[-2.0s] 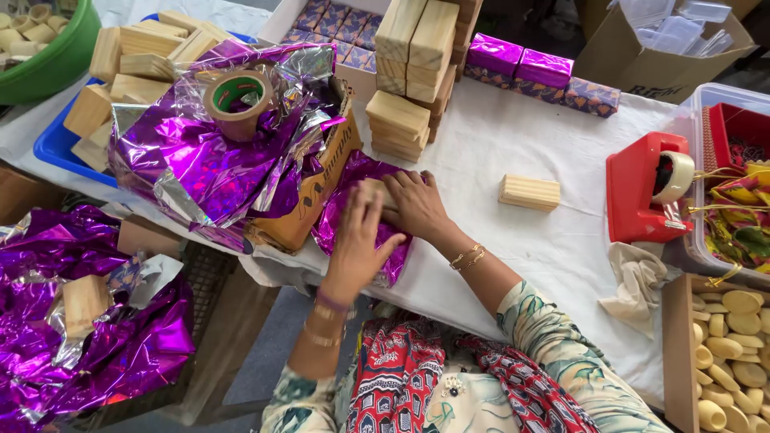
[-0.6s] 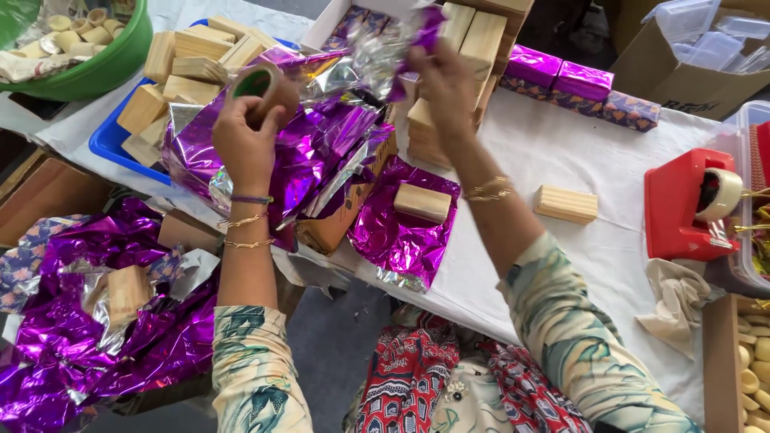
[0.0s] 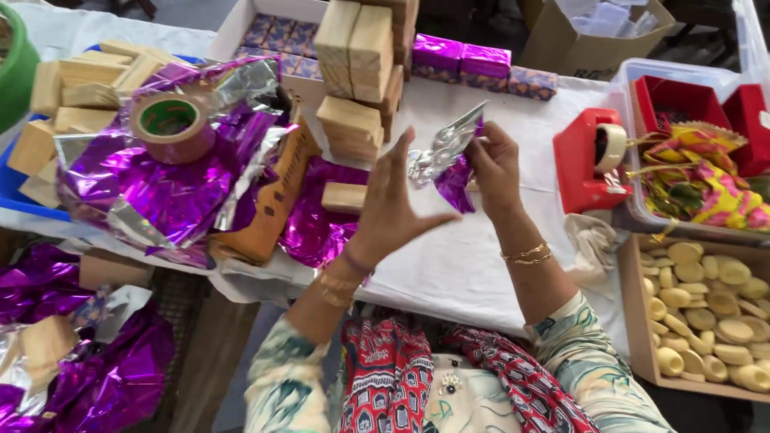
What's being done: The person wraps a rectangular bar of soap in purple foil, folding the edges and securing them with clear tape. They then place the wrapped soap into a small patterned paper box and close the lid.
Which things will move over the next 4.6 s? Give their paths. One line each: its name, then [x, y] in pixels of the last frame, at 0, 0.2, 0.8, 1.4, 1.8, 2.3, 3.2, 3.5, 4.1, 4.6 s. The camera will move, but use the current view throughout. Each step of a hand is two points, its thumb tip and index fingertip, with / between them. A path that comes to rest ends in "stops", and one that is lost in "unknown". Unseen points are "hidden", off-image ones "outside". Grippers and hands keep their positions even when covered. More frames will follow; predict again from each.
purple and silver foil sheet: [449, 156] [463, 177] [425, 153] [473, 141] [455, 175] [459, 179] [465, 176] [468, 177] [471, 187] [479, 191]
pale wood-grained rectangular bar: [471, 175] [475, 174] [486, 171] [558, 116] [467, 171] [463, 172] [471, 173] [471, 173] [471, 173] [478, 183]
left hand: [460, 213]/[410, 131] [433, 151]/[435, 153] [406, 96]/[399, 87] [470, 180]/[475, 175] [439, 217]/[445, 218] [431, 164]/[424, 129] [441, 133]/[438, 122] [440, 149]/[443, 146] [440, 197]/[452, 170] [454, 182]/[465, 174]
right hand: [470, 136]/[462, 134] [482, 146]/[477, 145] [472, 177]/[486, 131] [531, 129]/[554, 113] [464, 190]/[466, 160] [468, 195]/[466, 154] [490, 140]/[497, 122] [501, 146]/[507, 131] [500, 177]/[499, 167] [501, 168]/[503, 167]

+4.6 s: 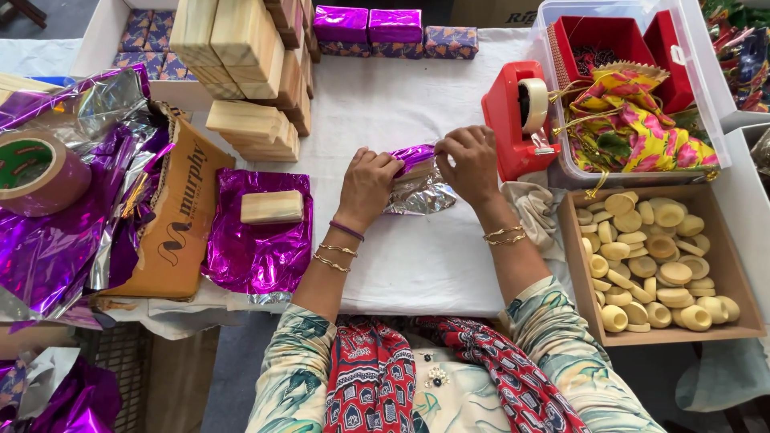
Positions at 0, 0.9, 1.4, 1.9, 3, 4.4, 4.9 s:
purple and silver foil sheet: [419, 179] [417, 176] [416, 177] [397, 180] [409, 178] stops
left hand: [391, 173]/[401, 163] [394, 176]/[396, 178] [391, 176]/[395, 176] [350, 146]/[343, 147] [388, 174]/[391, 175] stops
right hand: [438, 151]/[439, 151] [451, 157]/[447, 151] [438, 175]/[439, 168] [410, 192]/[406, 167] [423, 179]/[422, 172] [435, 185]/[436, 172] [430, 190]/[435, 182]

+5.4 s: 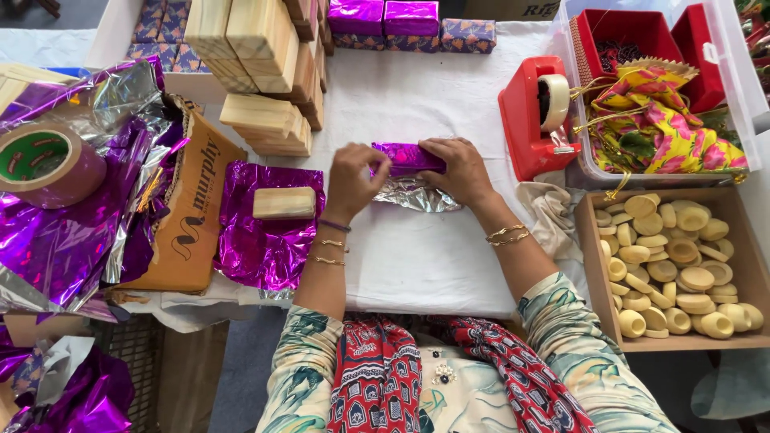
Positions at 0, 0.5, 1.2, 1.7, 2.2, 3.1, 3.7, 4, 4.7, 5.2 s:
purple and silver foil sheet: [410, 173] [412, 174] [423, 174] [424, 174] [420, 175] [421, 179] [415, 166] [417, 171] [422, 167] [419, 157]
pale wood-grained rectangular bar: [411, 161] [409, 161] [418, 162] [420, 161] [416, 162] [419, 163] [418, 151] [415, 152] [420, 148] [420, 145]
left hand: [393, 168]/[386, 164] [392, 183]/[388, 148] [405, 181]/[400, 148] [405, 182]/[400, 148] [404, 182]/[400, 150] [404, 168]/[406, 146] [403, 150]/[403, 139] [403, 151]/[401, 141] [401, 151]/[407, 140] [401, 151]/[407, 139]
right hand: [419, 175]/[422, 140] [421, 180]/[420, 144] [468, 166]/[463, 136] [452, 169]/[469, 115] [423, 175]/[440, 122] [422, 163]/[425, 148] [418, 178]/[420, 152] [424, 146]/[421, 136] [426, 146]/[425, 138] [513, 122]/[515, 122]

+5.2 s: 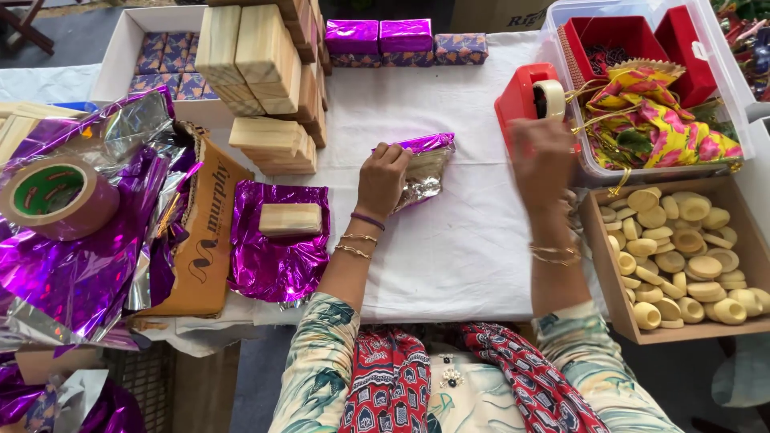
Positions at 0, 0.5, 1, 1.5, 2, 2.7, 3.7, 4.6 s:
right hand: [512, 129]/[514, 129] [567, 137]/[576, 137] [575, 146]/[605, 131] [569, 158]/[594, 137] [563, 157]/[589, 140] [551, 171]/[567, 169] [423, 145]/[443, 148] [424, 154]/[417, 148]

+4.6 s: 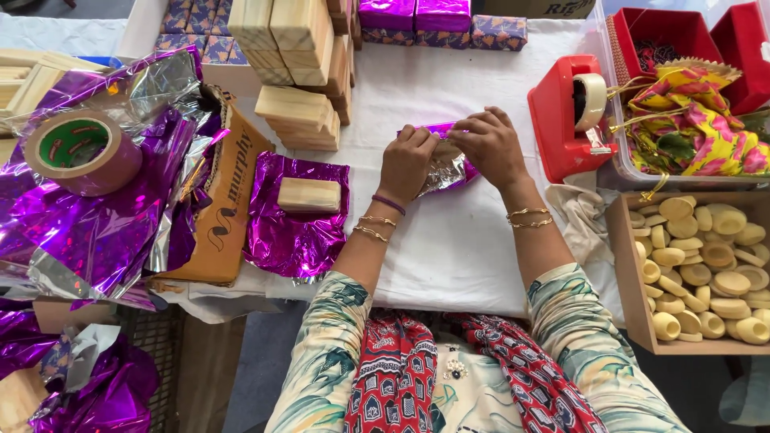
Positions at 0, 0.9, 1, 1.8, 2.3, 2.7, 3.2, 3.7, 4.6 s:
purple and silver foil sheet: [443, 159] [448, 156] [450, 152] [454, 147] [454, 134] [454, 138] [458, 143] [446, 142] [454, 150]
left hand: [431, 148]/[436, 136] [428, 149]/[436, 135] [428, 150]/[436, 134] [433, 146]/[440, 133] [446, 169]/[438, 129] [432, 145]/[432, 139] [437, 163]/[435, 154] [424, 139]/[412, 109] [444, 140]/[440, 136]
right hand: [455, 141]/[449, 134] [466, 161]/[461, 157] [474, 143]/[475, 132] [486, 164]/[476, 124] [484, 142]/[485, 115] [471, 144]/[462, 126] [482, 150]/[477, 138] [502, 129]/[499, 126] [455, 150]/[455, 127]

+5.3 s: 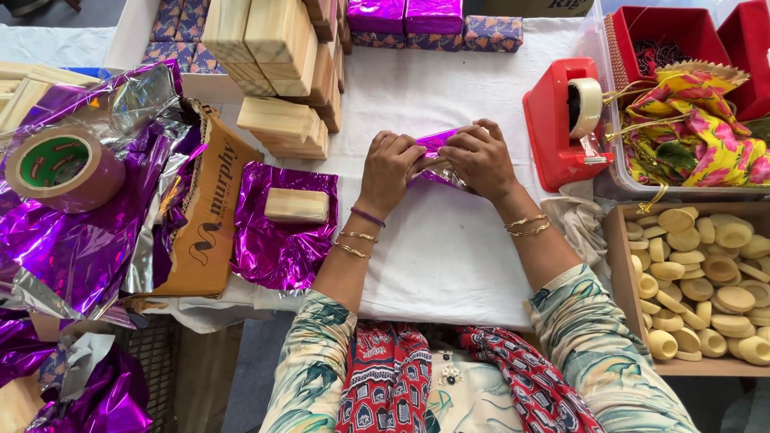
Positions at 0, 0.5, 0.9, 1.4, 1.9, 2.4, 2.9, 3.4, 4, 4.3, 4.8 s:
purple and silver foil sheet: [439, 158] [437, 164] [440, 178] [441, 176] [437, 178] [442, 176] [440, 177] [437, 179] [435, 178] [437, 177] [422, 178]
pale wood-grained rectangular bar: [438, 153] [437, 152] [436, 157] [431, 155] [429, 156] [432, 154] [431, 154] [429, 156] [434, 169] [434, 169] [426, 174]
left hand: [426, 160]/[423, 147] [433, 154]/[424, 138] [433, 155]/[425, 140] [426, 166]/[423, 137] [392, 171]/[390, 167] [432, 156]/[416, 139] [430, 158]/[416, 139] [431, 160]/[417, 139] [437, 181]/[430, 158] [436, 188]/[433, 158] [410, 183]/[398, 139]
right hand: [445, 153]/[441, 151] [440, 159]/[440, 156] [445, 160]/[447, 137] [445, 154]/[440, 134] [445, 154]/[440, 138] [455, 149]/[468, 102] [464, 135]/[480, 103] [436, 163]/[442, 121] [441, 179]/[438, 156] [444, 178]/[439, 158] [438, 186]/[439, 165]

